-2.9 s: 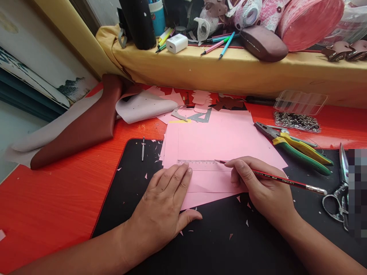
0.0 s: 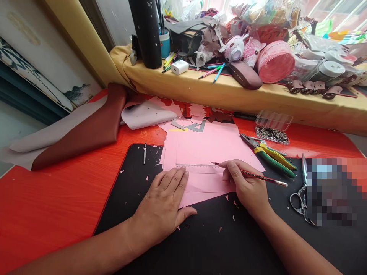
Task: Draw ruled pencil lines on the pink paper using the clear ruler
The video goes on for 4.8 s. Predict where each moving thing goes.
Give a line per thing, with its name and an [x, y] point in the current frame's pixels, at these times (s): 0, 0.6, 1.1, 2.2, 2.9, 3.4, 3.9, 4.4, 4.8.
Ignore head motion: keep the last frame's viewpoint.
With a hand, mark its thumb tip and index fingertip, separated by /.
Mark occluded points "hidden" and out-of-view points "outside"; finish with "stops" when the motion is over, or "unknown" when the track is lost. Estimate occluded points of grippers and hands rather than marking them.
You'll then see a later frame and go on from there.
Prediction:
red and black pencil: [248, 173] [247, 173] [246, 174] [222, 162] stops
right hand: [227, 161]/[219, 169] [226, 161]/[219, 169] [225, 161]/[219, 170] [203, 152]/[200, 166] stops

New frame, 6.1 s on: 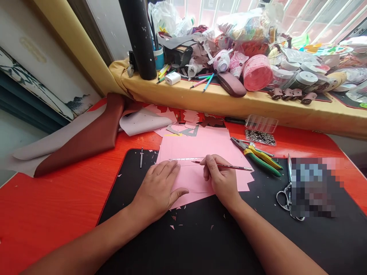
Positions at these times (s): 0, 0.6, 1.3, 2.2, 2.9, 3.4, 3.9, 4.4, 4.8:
red and black pencil: [222, 166] [220, 166] [218, 166] [219, 165] [220, 155] [217, 144] [214, 146] [210, 150] [210, 150]
right hand: [207, 154]/[201, 167] [204, 156]/[198, 168] [202, 156]/[197, 169] [203, 154]/[199, 168] [205, 144]/[201, 159] [204, 134]/[201, 149] [201, 138]/[197, 151] [195, 142]/[192, 154] [195, 143]/[192, 155]

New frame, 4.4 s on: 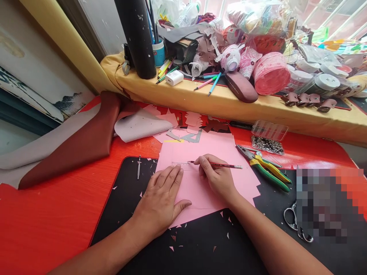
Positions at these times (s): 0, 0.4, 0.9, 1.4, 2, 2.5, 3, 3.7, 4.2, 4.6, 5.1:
red and black pencil: [214, 164] [215, 165] [212, 165] [212, 164] [213, 165] [212, 164] [212, 165] [212, 166] [219, 172] [238, 204] [250, 221]
clear plastic ruler: [196, 167] [195, 168] [194, 167] [194, 167] [195, 167] [194, 167] [194, 167] [194, 168] [195, 173] [195, 195] [197, 193]
left hand: [191, 198]/[183, 170] [191, 198]/[183, 170] [191, 198]/[182, 170] [190, 197]/[184, 171] [191, 198]/[183, 170] [191, 197]/[183, 170] [191, 197]/[183, 171] [191, 197]/[184, 171] [188, 196]/[186, 177] [179, 187]/[177, 183] [178, 187]/[175, 184]
right hand: [199, 156]/[195, 167] [198, 156]/[194, 168] [196, 156]/[194, 168] [196, 155]/[194, 168] [197, 156]/[194, 168] [197, 156]/[194, 168] [197, 156]/[194, 169] [197, 157]/[194, 169] [203, 162]/[198, 171] [218, 189]/[210, 197] [230, 205]/[221, 209]

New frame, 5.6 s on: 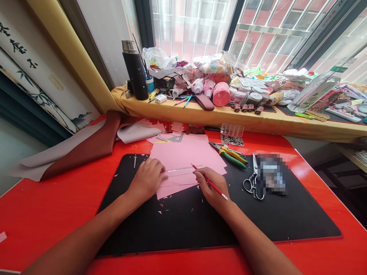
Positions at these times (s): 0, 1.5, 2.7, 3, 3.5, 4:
red and black pencil: [209, 181] [217, 178] [212, 180] stops
clear plastic ruler: [179, 172] [191, 160] [184, 164] [184, 164] [183, 164] [182, 166]
pink paper sheet: [179, 160] hidden [181, 171] [179, 164] [175, 157] [180, 156]
right hand: [197, 173]/[193, 175] [203, 170]/[201, 173] [198, 173]/[196, 176] stops

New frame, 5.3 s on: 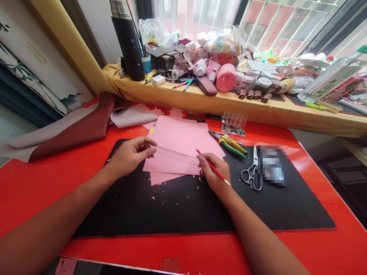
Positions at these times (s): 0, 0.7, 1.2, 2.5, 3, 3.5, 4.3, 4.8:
clear plastic ruler: [177, 157] [176, 160] [176, 165] [175, 165] [176, 164] [176, 165] [179, 167] [178, 158]
left hand: [160, 147]/[156, 147] [157, 159]/[154, 164] [158, 163]/[161, 156] [172, 190]/[173, 172] [169, 181]/[172, 171] [169, 181]/[171, 171] [171, 182]/[172, 170] [175, 177]/[175, 162]

